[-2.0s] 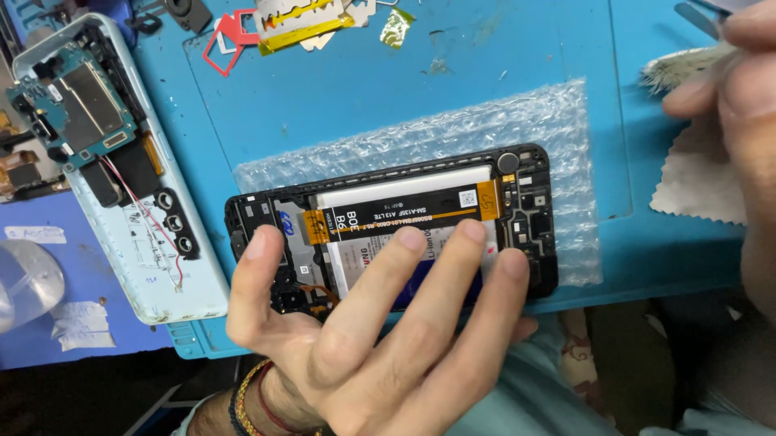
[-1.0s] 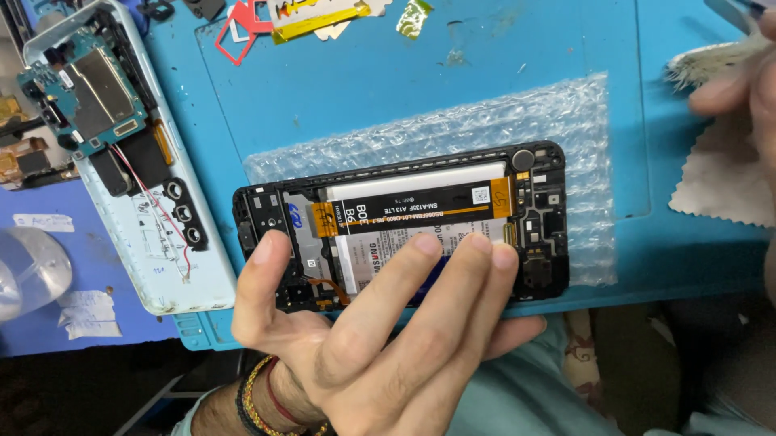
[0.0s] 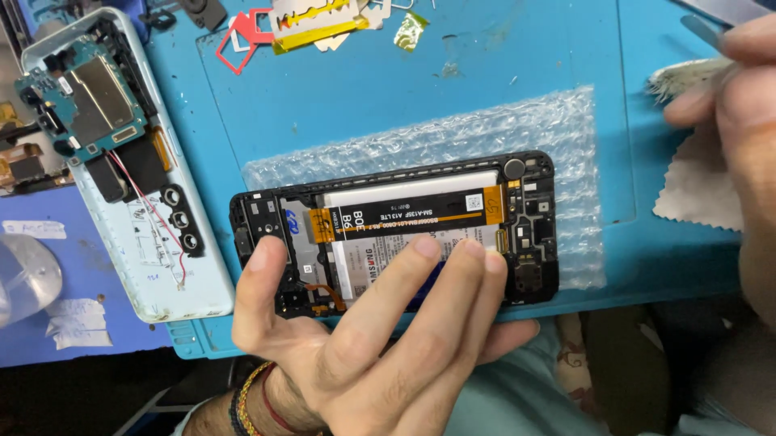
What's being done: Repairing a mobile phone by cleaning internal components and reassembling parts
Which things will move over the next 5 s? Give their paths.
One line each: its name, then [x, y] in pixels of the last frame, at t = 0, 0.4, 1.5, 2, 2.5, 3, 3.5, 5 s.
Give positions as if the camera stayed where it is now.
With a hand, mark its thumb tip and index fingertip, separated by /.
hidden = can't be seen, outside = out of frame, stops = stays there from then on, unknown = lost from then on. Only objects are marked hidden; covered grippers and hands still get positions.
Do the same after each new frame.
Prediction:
black phone frame with battery: [393, 236] [395, 240] [390, 228] [394, 242] [398, 232] [362, 249] [352, 257] [352, 257]
white cleaning cloth: [703, 182] [703, 182] [703, 182] [703, 182] [703, 182] [738, 175] [646, 349] outside
clear plastic spray bottle: [22, 279] [22, 279] [22, 279] [22, 279] [22, 279] [22, 279] [22, 279] [194, 385]
left hand: [536, 321]/[499, 266] [528, 328]/[496, 260] [446, 323]/[387, 160] [463, 332]/[391, 172] [460, 322]/[398, 182] [424, 394]/[385, 288] outside outside

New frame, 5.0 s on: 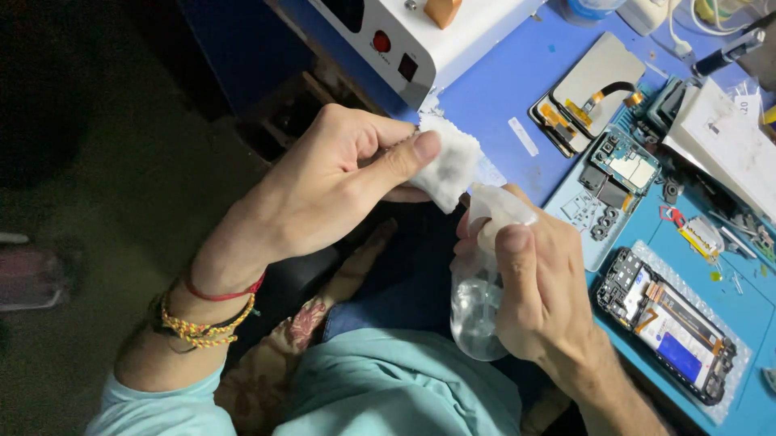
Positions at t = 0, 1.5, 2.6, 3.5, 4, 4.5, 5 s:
black phone frame with battery: [664, 326] [664, 326] [675, 323] [672, 374] [643, 377] [644, 365] [647, 358]
white cleaning cloth: [446, 163] [569, 290] outside outside [745, 415] [717, 348] [703, 345]
clear plastic spray bottle: [485, 276] [510, 135] [510, 135] [510, 135] hidden hidden hidden
left hand: [440, 144]/[462, 183] [525, 295]/[514, 304] [692, 375]/[713, 303] [706, 404]/[720, 393] [661, 380]/[669, 375] [660, 368]/[659, 366] [666, 359]/[649, 362]
right hand: [517, 228]/[461, 241] [539, 315]/[549, 263] [748, 431]/[757, 435] [733, 407]/[738, 409] [714, 408]/[715, 414] [722, 384]/[694, 360] [703, 376]/[683, 352]

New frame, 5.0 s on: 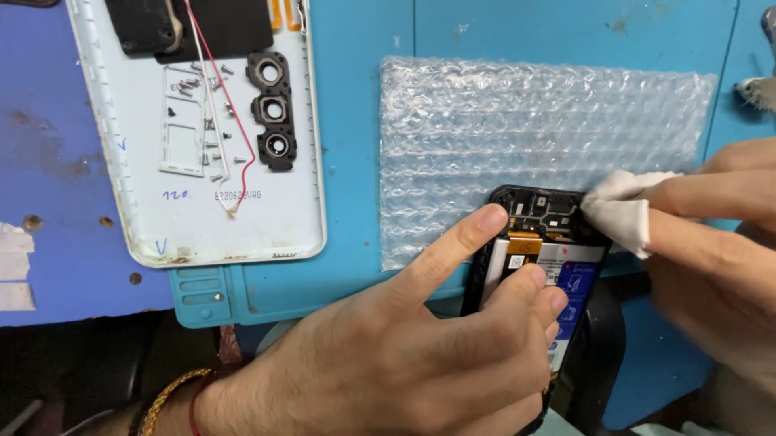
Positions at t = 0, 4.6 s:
white cleaning cloth: [621, 211] [685, 178]
left hand: [539, 355]/[528, 330] [548, 335]/[531, 325]
right hand: [648, 212]/[600, 204] [700, 182]/[654, 159]

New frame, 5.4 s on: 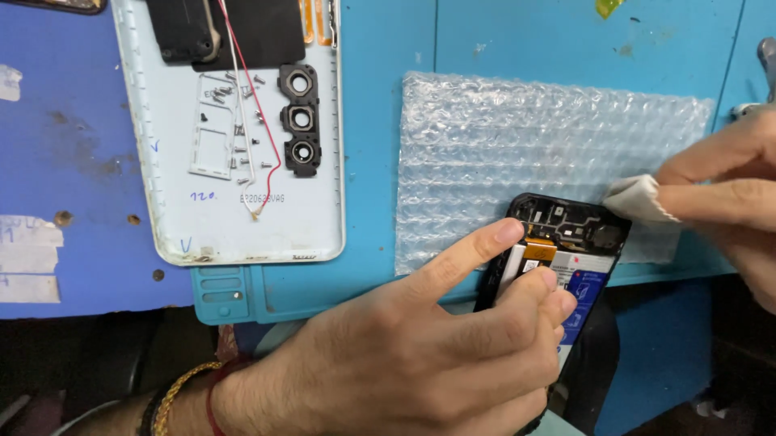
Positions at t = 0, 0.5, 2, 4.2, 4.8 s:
black phone frame with battery: [542, 315] [545, 336] hidden hidden hidden
white cleaning cloth: [637, 200] [708, 169] outside hidden hidden
left hand: [552, 325]/[542, 321] [562, 371]/[561, 350] unknown
right hand: [637, 197]/[677, 240] [690, 163]/[667, 176] outside unknown

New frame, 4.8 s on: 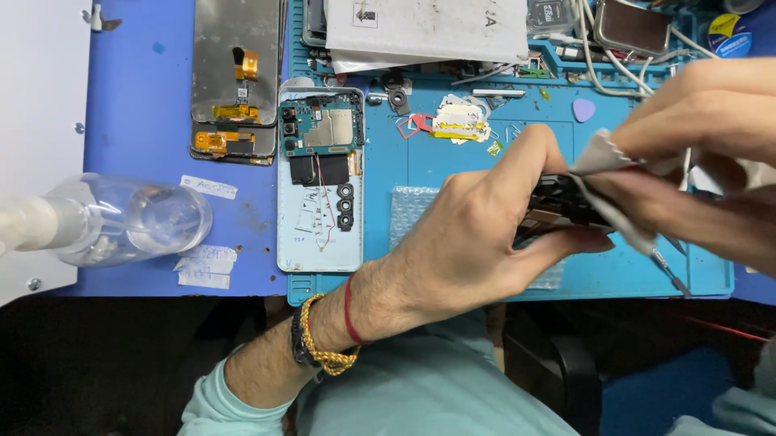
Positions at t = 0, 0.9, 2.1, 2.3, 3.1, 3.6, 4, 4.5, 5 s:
black phone frame with battery: [552, 208] [555, 234] [555, 233] [559, 235] [548, 234] [528, 225] [519, 222] [511, 221] [521, 224]
white cleaning cloth: [604, 179] [622, 248] [629, 241] [604, 233] [625, 237] [620, 234] [623, 229] [576, 214] [520, 206]
left hand: [594, 247]/[545, 186] [510, 225]/[580, 209] [545, 195]/[539, 233] [550, 196]/[539, 232] [516, 202]/[523, 236] [522, 246]/[478, 204] [480, 220]/[495, 196] [476, 224]/[486, 199] [475, 225]/[485, 200]
right hand: [628, 188]/[627, 201] [631, 242]/[633, 235] [628, 240]/[624, 223] [602, 233]/[601, 217] [626, 245]/[618, 223] [624, 245]/[622, 216] [622, 236]/[617, 206] [570, 211]/[569, 203] [531, 200]/[529, 193]

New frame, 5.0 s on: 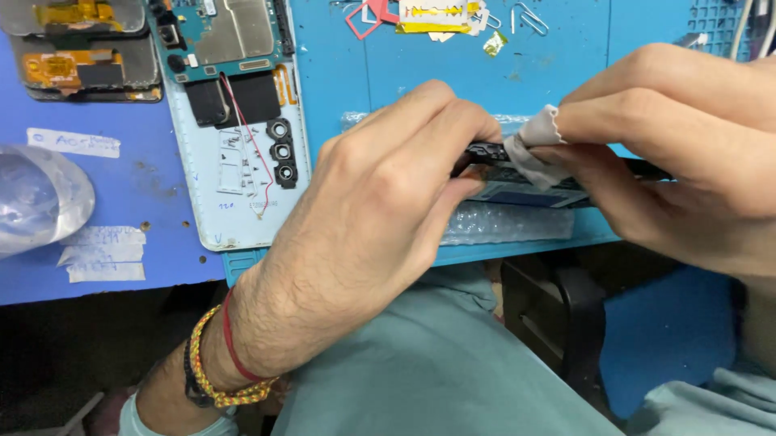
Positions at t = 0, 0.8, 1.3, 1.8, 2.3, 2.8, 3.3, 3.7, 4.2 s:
black phone frame with battery: [540, 178] [513, 175] [505, 182] [499, 181] [502, 183] [504, 182] [523, 163] [545, 139] [471, 109]
white cleaning cloth: [533, 145] [608, 145] [494, 143] [530, 139] [484, 135] [513, 140] [605, 124] [648, 95] [560, 179]
left hand: [468, 181]/[483, 145] [471, 185]/[466, 146] [464, 191]/[438, 137] [463, 190]/[416, 134] [462, 185]/[420, 129] [458, 191]/[417, 132] [491, 225]/[439, 68] [520, 224]/outside [509, 121]/[437, 32]
right hand: [550, 135]/[547, 124] [619, 145]/[609, 123] [523, 104]/[513, 109] [534, 122]/[533, 112] [496, 103]/[494, 110] [524, 115]/[523, 107] [613, 131]/[602, 101] [642, 114]/[653, 78] [536, 194]/[567, 195]

